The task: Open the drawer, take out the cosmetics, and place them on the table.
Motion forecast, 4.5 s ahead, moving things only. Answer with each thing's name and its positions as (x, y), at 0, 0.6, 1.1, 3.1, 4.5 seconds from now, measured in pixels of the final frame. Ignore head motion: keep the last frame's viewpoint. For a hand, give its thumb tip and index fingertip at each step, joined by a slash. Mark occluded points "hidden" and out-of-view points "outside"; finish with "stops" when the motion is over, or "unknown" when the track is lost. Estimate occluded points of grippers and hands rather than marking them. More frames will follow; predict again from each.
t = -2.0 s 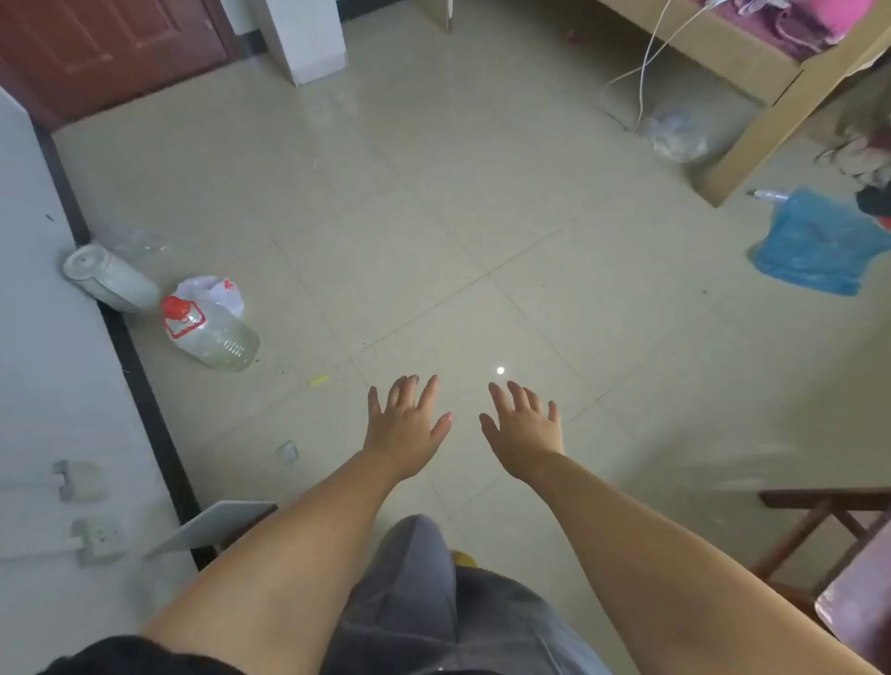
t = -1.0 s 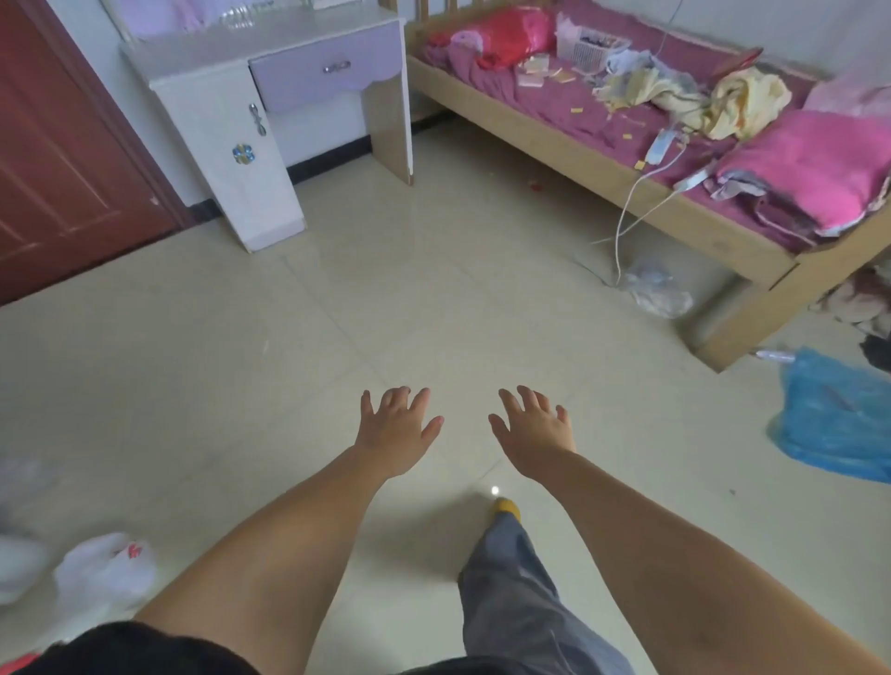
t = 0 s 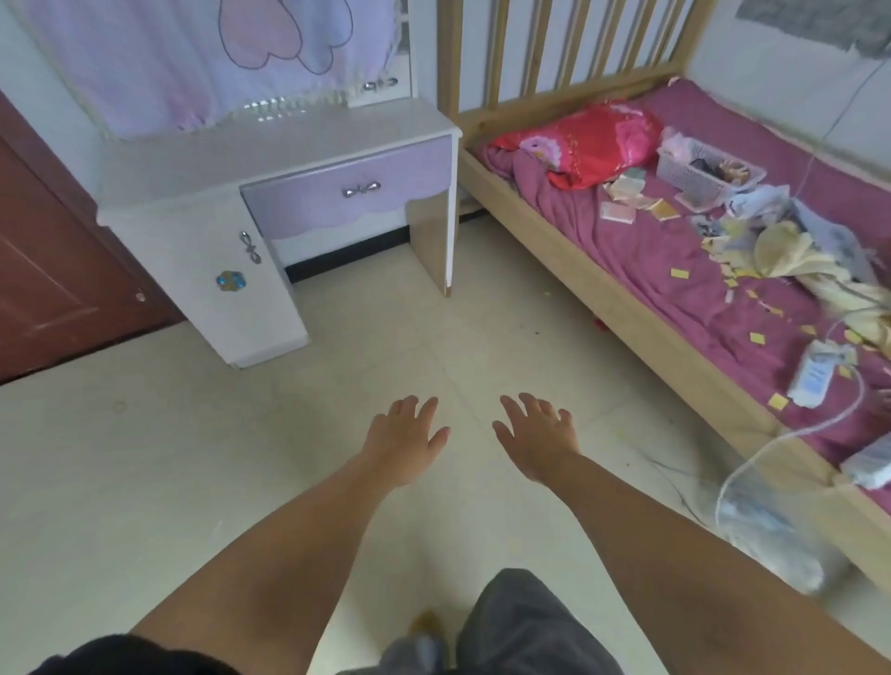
lilac-fronted drawer: (351, 189) (351, 189) (351, 189) (373, 207) (383, 152)
left hand: (443, 424)/(430, 393) (431, 243)/(413, 242) (367, 187)/(359, 200) (370, 237)/(374, 235) (420, 193)/(418, 194)
right hand: (498, 419)/(504, 394) (474, 234)/(473, 229) (413, 183)/(414, 191) (398, 234)/(393, 234) (438, 184)/(433, 187)

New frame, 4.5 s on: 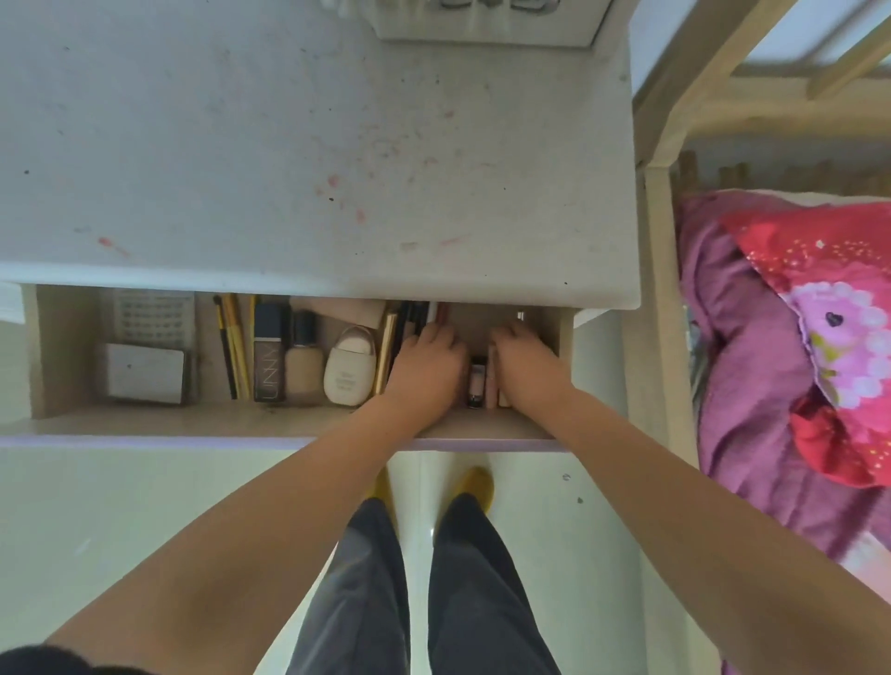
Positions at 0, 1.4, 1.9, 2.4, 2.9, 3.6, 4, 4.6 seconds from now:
slim pink lip gloss: (491, 379) (533, 179) (522, 169) stops
pale pink stick with black ends: (450, 377) (450, 377) (458, 383) (454, 382) (465, 172) (470, 167) stops
pale pink stick with black ends: (476, 383) (476, 383) (474, 382) (474, 383) (569, 177) (535, 168) stops
left hand: (453, 360)/(456, 346) (492, 124)/(488, 110) (451, 373)/(456, 349) (457, 369)/(461, 354) (468, 144)/(470, 140) (456, 197)/(463, 201) (435, 354)/(442, 300) (470, 354)/(473, 335)
right hand: (509, 353)/(497, 347) (543, 128)/(538, 127) (487, 371)/(476, 344) (472, 369)/(471, 357) (576, 132)/(568, 143) (576, 172)/(564, 165) (488, 368)/(480, 352) (477, 371)/(476, 358)

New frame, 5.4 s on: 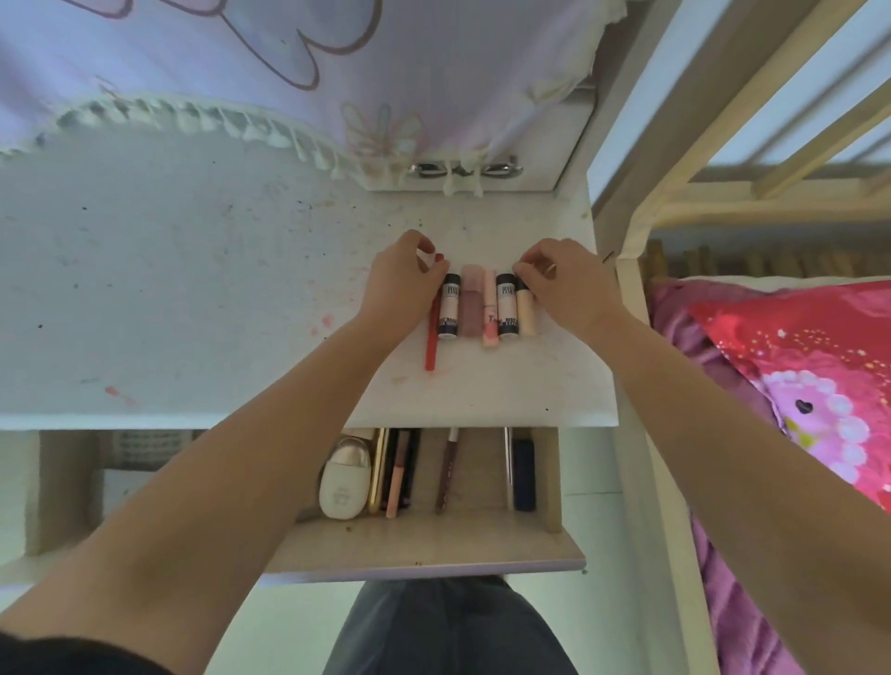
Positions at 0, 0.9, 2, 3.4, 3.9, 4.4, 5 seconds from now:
brown pencil with clear cap: (447, 470) hidden (426, 308) stops
silver cosmetic pen: (508, 468) (506, 488) (540, 304) (544, 296) stops
thin black eyeliner pencil: (411, 468) (411, 468) (411, 468) (406, 492) (420, 502) (409, 313) (407, 315)
navy lipstick case: (525, 475) (525, 475) (525, 475) (514, 491) (550, 455) (571, 294) (569, 292)
left hand: (442, 253)/(434, 247) (442, 436)/(448, 398) (431, 255)/(419, 233) (394, 454)/(410, 422) (427, 467)/(434, 440) (411, 239)/(409, 248) (380, 360)/(391, 366)
right hand: (521, 263)/(522, 266) (508, 444)/(500, 421) (539, 243)/(540, 246) (515, 475)/(502, 460) (561, 411)/(553, 404) (578, 247)/(567, 261) (493, 403)/(480, 400)

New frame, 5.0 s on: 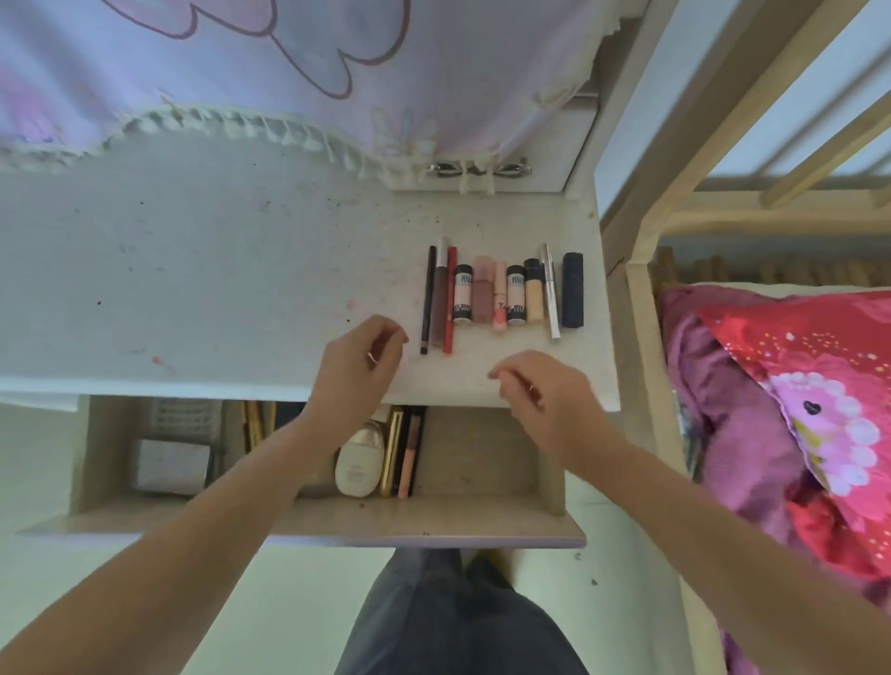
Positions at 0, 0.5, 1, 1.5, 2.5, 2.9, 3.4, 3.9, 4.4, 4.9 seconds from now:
slim peach cosmetic stick: (409, 457) (409, 457) (404, 465) (374, 288) (401, 288) stops
black eyeliner pen: (418, 454) (418, 465) (413, 462) (412, 278) (407, 287) stops
gold mascara tube: (391, 452) (391, 452) (391, 452) (391, 452) (391, 452) (388, 465) (362, 463) (309, 364) (359, 283) (344, 279)
long black eyebrow pencil: hidden hidden hidden (393, 450) (393, 450) (404, 459) (416, 424) (385, 370) (386, 289) (362, 290)
short black makeup pencil: hidden hidden hidden (400, 449) (400, 449) (415, 461) (416, 440) (408, 471) stops
left hand: (397, 338)/(407, 344) (411, 428)/(414, 392) (402, 451)/(403, 428) (373, 229)/(374, 222) (385, 431)/(391, 404) (388, 429)/(386, 400) (368, 466)/(372, 447) (313, 323)/(304, 294) (376, 236)/(366, 234) (339, 335)/(342, 335)
right hand: (499, 379)/(487, 377) (426, 403)/(430, 405) (416, 438)/(412, 425) (399, 211)/(410, 213) (426, 434)/(421, 402) (401, 417)/(407, 409) (441, 442)/(438, 439) (376, 349)/(387, 283) (396, 266)/(401, 244) (367, 438)/(373, 439)

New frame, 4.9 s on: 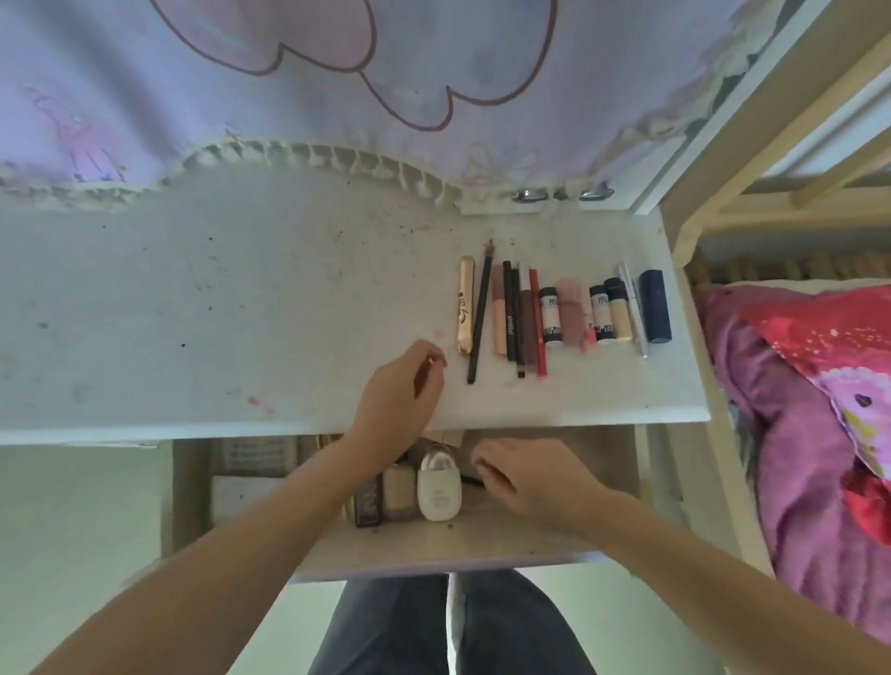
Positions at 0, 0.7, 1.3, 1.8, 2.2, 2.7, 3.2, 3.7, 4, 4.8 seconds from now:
short black makeup pencil: (472, 482) (501, 500) (441, 317) (458, 300) stops
white oval bottle: (439, 486) (445, 486) (363, 365) (411, 289) (422, 293) stops
foundation bottle with round black cap: (400, 490) (400, 490) (400, 490) (400, 490) (400, 490) (406, 462) (423, 494) (354, 181) (377, 183) (378, 183)
wide peach cream tube: (443, 438) (443, 438) (443, 438) (437, 434) (433, 431) (428, 428) (492, 489) (415, 199) (419, 204) (425, 223)
square NARS foundation bottle: (368, 501) (368, 501) (368, 501) (368, 501) (368, 501) (368, 501) (368, 501) (368, 501) (368, 501) (365, 478)
left hand: (440, 365)/(444, 365) (452, 480)/(440, 430) (372, 334)/(380, 316) (423, 249)/(412, 246) (377, 340)/(383, 334) (400, 482)/(389, 454) (441, 525)/(432, 493) (380, 203)/(366, 195) (398, 202)/(382, 195) (330, 466)/(336, 464)
right hand: (477, 465)/(477, 465) (518, 491)/(516, 494) (432, 297)/(438, 231) (447, 273)/(444, 258) (440, 472)/(430, 466) (419, 425)/(424, 414) (500, 511)/(494, 496) (416, 199)/(415, 189) (426, 203)/(424, 198) (361, 469)/(383, 456)

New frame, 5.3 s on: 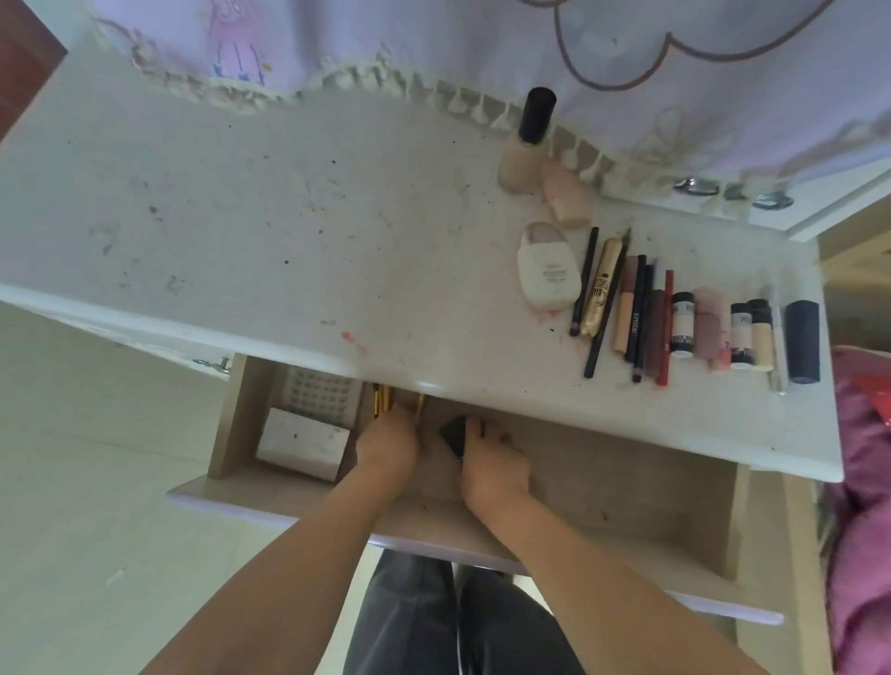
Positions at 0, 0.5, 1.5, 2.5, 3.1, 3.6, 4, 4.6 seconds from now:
square NARS foundation bottle: (459, 438) (534, 410) (534, 159) stops
yellow makeup brush: (418, 415) (421, 402) (487, 248) stops
black-handled makeup brush: (381, 446) (381, 446) (381, 446) (377, 441) (381, 269) (445, 254) stops
yellow makeup brush: (386, 398) (386, 398) (386, 398) (429, 413) (453, 265) (474, 234) (474, 256) (474, 256)
left hand: (400, 427)/(402, 422) (416, 425)/(418, 430) (462, 294)/(427, 312) (390, 419)/(378, 434) (391, 237)/(372, 259) (455, 224)/(430, 239) (341, 391)/(319, 416) (302, 441)/(314, 429)
right hand: (471, 455)/(474, 414) (516, 426)/(532, 379) (525, 190)/(555, 158) (435, 441)/(445, 428) (441, 277)/(461, 231) (479, 269)/(490, 258) (392, 364)/(402, 374) (411, 441)/(412, 438)

